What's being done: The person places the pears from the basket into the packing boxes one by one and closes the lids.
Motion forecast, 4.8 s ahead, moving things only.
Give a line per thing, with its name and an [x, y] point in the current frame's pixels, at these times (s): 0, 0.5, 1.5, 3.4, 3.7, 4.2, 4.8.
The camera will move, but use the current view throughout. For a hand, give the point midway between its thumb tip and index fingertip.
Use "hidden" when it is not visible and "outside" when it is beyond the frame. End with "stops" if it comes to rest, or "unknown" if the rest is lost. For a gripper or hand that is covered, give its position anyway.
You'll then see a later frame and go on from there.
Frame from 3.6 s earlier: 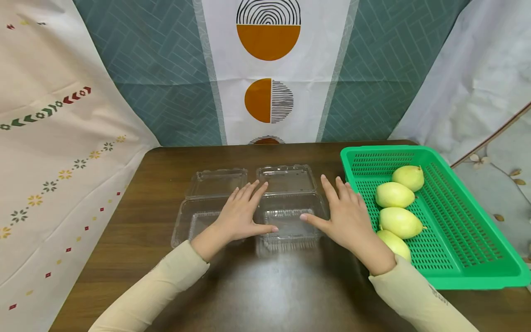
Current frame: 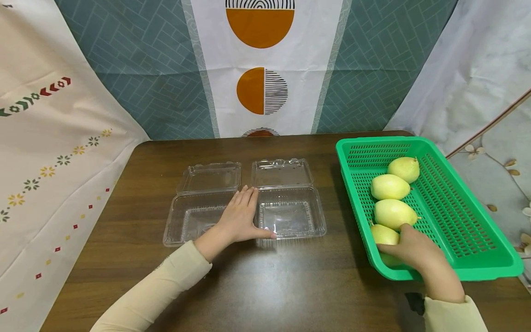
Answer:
yellow-green pear: [387, 243] [385, 242] [384, 241] [390, 230] [391, 227] [390, 221] [388, 213]
right hand: [387, 241] [385, 242] [386, 246] [390, 233] [390, 231] [386, 228] [383, 220]

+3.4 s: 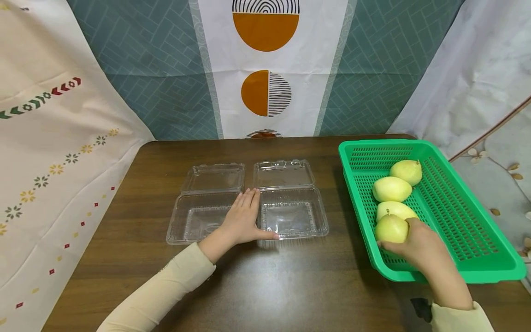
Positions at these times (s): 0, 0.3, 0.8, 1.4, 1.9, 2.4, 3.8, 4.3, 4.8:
yellow-green pear: [392, 231] [393, 228] [392, 221] [390, 213] [386, 208] [380, 203] [354, 207] [340, 209] [329, 209]
right hand: [391, 234] [392, 233] [388, 229] [385, 221] [383, 215] [378, 208] [351, 211] [338, 213] [326, 213]

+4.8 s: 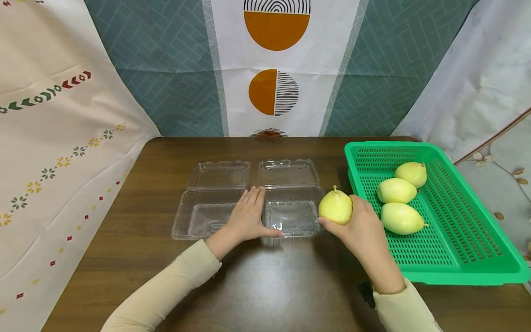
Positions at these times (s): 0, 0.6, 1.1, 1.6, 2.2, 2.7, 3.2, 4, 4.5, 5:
yellow-green pear: [335, 208] [328, 206] [321, 206] [315, 206] [312, 208] [310, 209] [306, 209] [300, 212] stops
right hand: [332, 212] [325, 210] [319, 208] [314, 209] [311, 212] [309, 213] [305, 213] [298, 217] stops

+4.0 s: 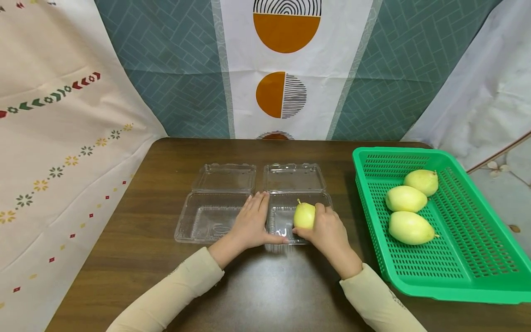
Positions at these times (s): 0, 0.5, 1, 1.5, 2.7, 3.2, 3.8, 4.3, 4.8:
right hand: [303, 222] [302, 223] [303, 221] [303, 220] [301, 213] [301, 213] [303, 212] [314, 208] [328, 201]

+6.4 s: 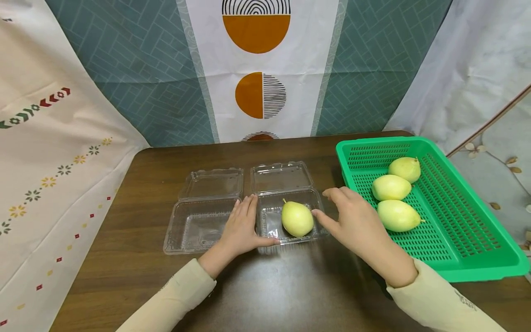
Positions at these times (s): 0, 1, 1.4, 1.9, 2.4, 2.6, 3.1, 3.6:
right hand: [318, 205] [342, 184] [355, 174] [366, 164] [375, 161] [379, 160] [383, 169] [389, 175]

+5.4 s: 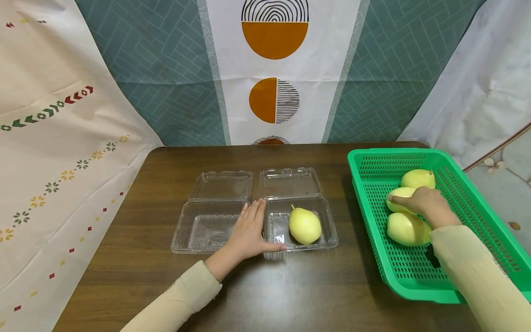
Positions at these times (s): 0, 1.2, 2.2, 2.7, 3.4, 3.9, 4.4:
yellow-green pear: [404, 201] [404, 202] [404, 202] [405, 203] [407, 202] [404, 196] [404, 190]
right hand: [404, 200] [405, 202] [404, 202] [406, 202] [407, 201] [404, 193] [405, 188]

